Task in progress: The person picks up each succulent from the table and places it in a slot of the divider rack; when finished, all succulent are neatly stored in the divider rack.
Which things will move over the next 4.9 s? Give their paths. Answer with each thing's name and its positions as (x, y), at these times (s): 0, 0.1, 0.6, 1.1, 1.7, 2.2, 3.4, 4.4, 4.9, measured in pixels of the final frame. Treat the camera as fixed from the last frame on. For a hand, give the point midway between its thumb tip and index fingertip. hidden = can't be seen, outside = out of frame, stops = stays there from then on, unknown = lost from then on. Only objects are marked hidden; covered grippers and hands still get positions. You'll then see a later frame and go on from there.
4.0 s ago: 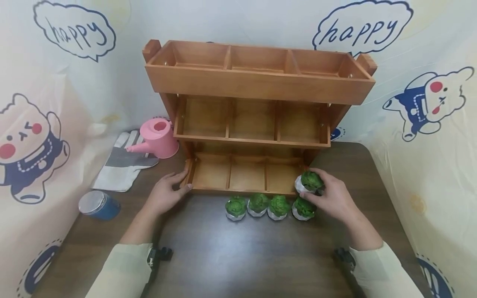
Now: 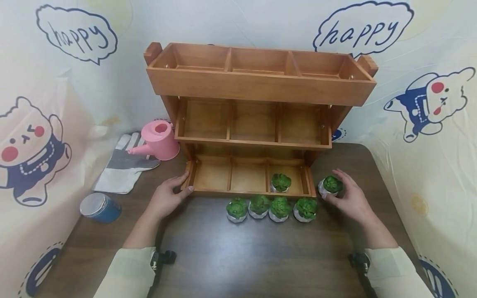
green succulent in white pot: (330, 187) (330, 187) (329, 187) (331, 186) (326, 181) (317, 177) (284, 178) (256, 179) (246, 178)
right hand: (323, 184) (322, 184) (323, 185) (323, 183) (318, 177) (309, 174) (275, 175) (245, 177) (236, 176)

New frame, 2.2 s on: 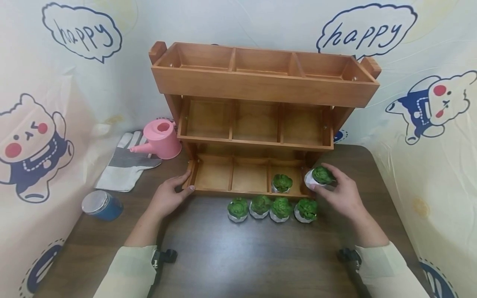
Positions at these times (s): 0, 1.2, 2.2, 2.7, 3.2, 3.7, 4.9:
green succulent in white pot: (319, 178) (286, 178) (257, 178) (248, 178) (241, 179) stops
right hand: (311, 175) (277, 175) (247, 177) (238, 176) (232, 177) (235, 180) (258, 183)

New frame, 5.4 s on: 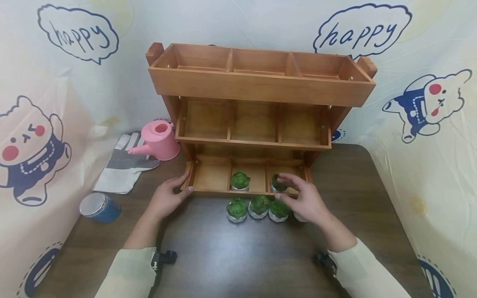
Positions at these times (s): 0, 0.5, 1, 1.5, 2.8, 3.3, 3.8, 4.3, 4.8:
green succulent in white pot: (300, 216) (300, 216) (300, 216) (307, 210) (306, 205) (302, 198) (287, 193) (270, 190) (251, 188)
right hand: (271, 186) (282, 192) (293, 198) (297, 205) (297, 202) (291, 194) (275, 192) (257, 189) (237, 186)

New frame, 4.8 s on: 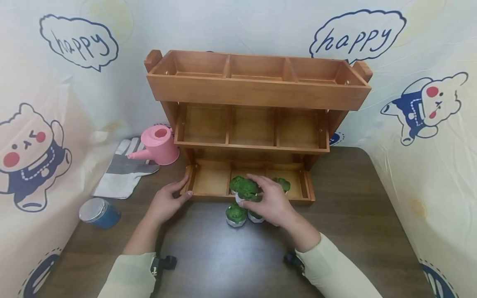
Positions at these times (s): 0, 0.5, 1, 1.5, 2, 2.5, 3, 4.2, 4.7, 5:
green succulent in white pot: (246, 192) (231, 191) (218, 186) (206, 183) (200, 180) (198, 179) (198, 183) stops
right hand: (236, 190) (220, 189) (208, 184) (196, 181) (191, 178) (189, 178) (191, 182) (212, 188) (225, 191) (235, 192)

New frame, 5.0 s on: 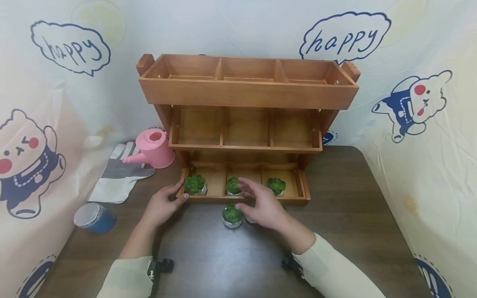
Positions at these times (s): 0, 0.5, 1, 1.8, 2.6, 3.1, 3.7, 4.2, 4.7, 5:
green succulent in white pot: (276, 209) (276, 209) (276, 209) (276, 209) (276, 211) (277, 207) (285, 196) (286, 184) (288, 171) (290, 161)
right hand: (230, 193) (244, 197) (256, 201) (268, 211) (268, 209) (270, 204) (280, 193) (280, 181) (283, 167) (284, 157)

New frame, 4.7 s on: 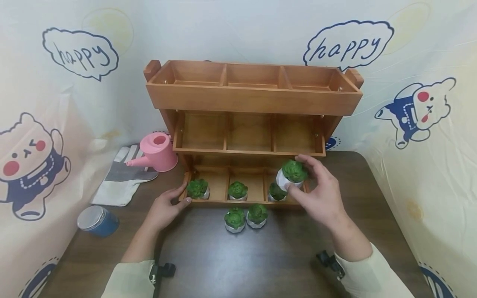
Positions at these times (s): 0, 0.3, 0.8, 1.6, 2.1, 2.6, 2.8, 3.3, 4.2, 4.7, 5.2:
green succulent in white pot: (291, 175) (294, 165) (296, 154) (296, 139) (292, 139) stops
right hand: (286, 171) (288, 161) (290, 148) (289, 135) (283, 136) (282, 141) (284, 143) (288, 153) (279, 177) (266, 191) (257, 207)

